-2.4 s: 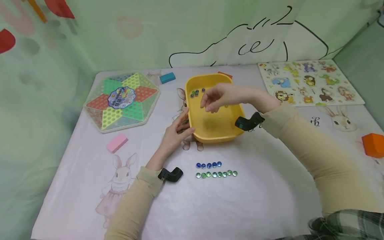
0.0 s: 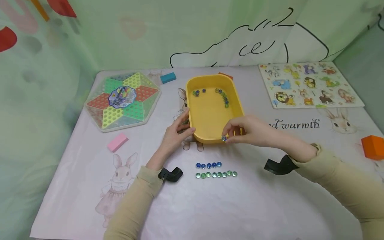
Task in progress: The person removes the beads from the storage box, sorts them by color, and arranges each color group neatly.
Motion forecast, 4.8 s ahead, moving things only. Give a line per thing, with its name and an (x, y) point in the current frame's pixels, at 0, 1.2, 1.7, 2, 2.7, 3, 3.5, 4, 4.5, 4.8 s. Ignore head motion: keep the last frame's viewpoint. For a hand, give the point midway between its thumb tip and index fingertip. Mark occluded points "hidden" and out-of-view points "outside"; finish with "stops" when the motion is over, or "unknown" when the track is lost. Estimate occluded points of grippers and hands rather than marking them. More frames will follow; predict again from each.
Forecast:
blue glass bead: (224, 139) (225, 164) stops
blue glass bead: (197, 94) (197, 94) (197, 94) (197, 94) (197, 94) (197, 94) (196, 97) (197, 92) (208, 93) (221, 113)
right hand: (233, 140) (233, 166) (235, 164) (226, 138) (207, 88) (207, 93) (205, 97) (206, 92) (218, 95) (230, 115)

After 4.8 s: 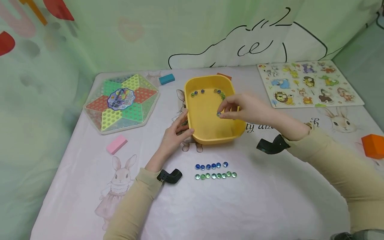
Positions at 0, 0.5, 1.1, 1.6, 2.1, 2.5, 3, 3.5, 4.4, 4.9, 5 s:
blue glass bead: (219, 114) (233, 152) (231, 162) stops
blue glass bead: (196, 93) (196, 93) (196, 93) (196, 93) (196, 93) (196, 93) (196, 93) (196, 93) (196, 95) (205, 96) (208, 99)
right hand: (228, 115) (242, 155) (240, 163) (239, 164) (239, 165) (240, 157) (215, 109) (207, 92) (208, 95) (216, 98) (219, 101)

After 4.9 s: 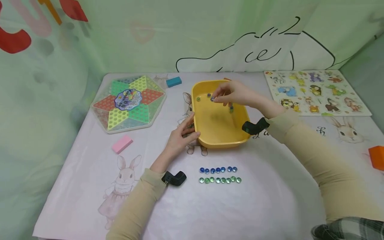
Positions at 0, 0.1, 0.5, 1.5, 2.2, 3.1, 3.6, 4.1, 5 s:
blue glass bead: (213, 99) (216, 103) (239, 139) (240, 169) stops
right hand: (223, 101) (226, 104) (248, 140) (249, 171) (249, 169) (219, 92) (215, 91) (218, 97) (220, 91)

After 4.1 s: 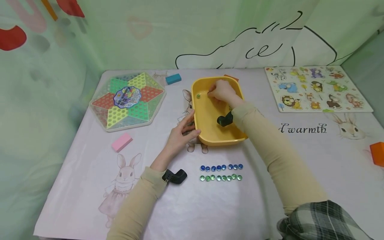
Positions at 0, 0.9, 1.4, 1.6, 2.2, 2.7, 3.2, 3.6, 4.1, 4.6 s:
blue glass bead: (209, 94) (211, 87) (231, 113) (242, 130) (250, 163) (247, 166) stops
right hand: (218, 94) (221, 89) (241, 114) (252, 131) (260, 165) (255, 167) (255, 168) (255, 163) (219, 111) (208, 96)

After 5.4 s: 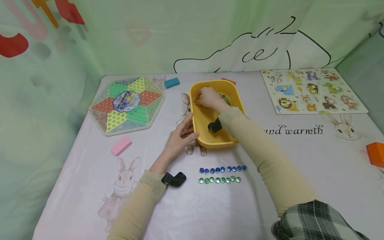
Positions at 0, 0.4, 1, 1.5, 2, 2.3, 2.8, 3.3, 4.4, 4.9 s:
green glass bead: (196, 101) (197, 99) (207, 104) (226, 126) (248, 159) (248, 175) (245, 178) stops
right hand: (205, 101) (205, 100) (216, 106) (236, 129) (256, 161) (256, 176) (253, 179) (252, 180) (230, 107) (230, 95)

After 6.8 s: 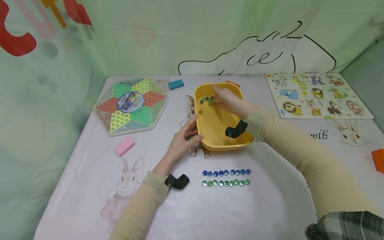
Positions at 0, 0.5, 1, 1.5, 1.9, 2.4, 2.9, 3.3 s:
right hand: (224, 88) (218, 98) (217, 100) (214, 107) (211, 112) (211, 113) (209, 116) (212, 114)

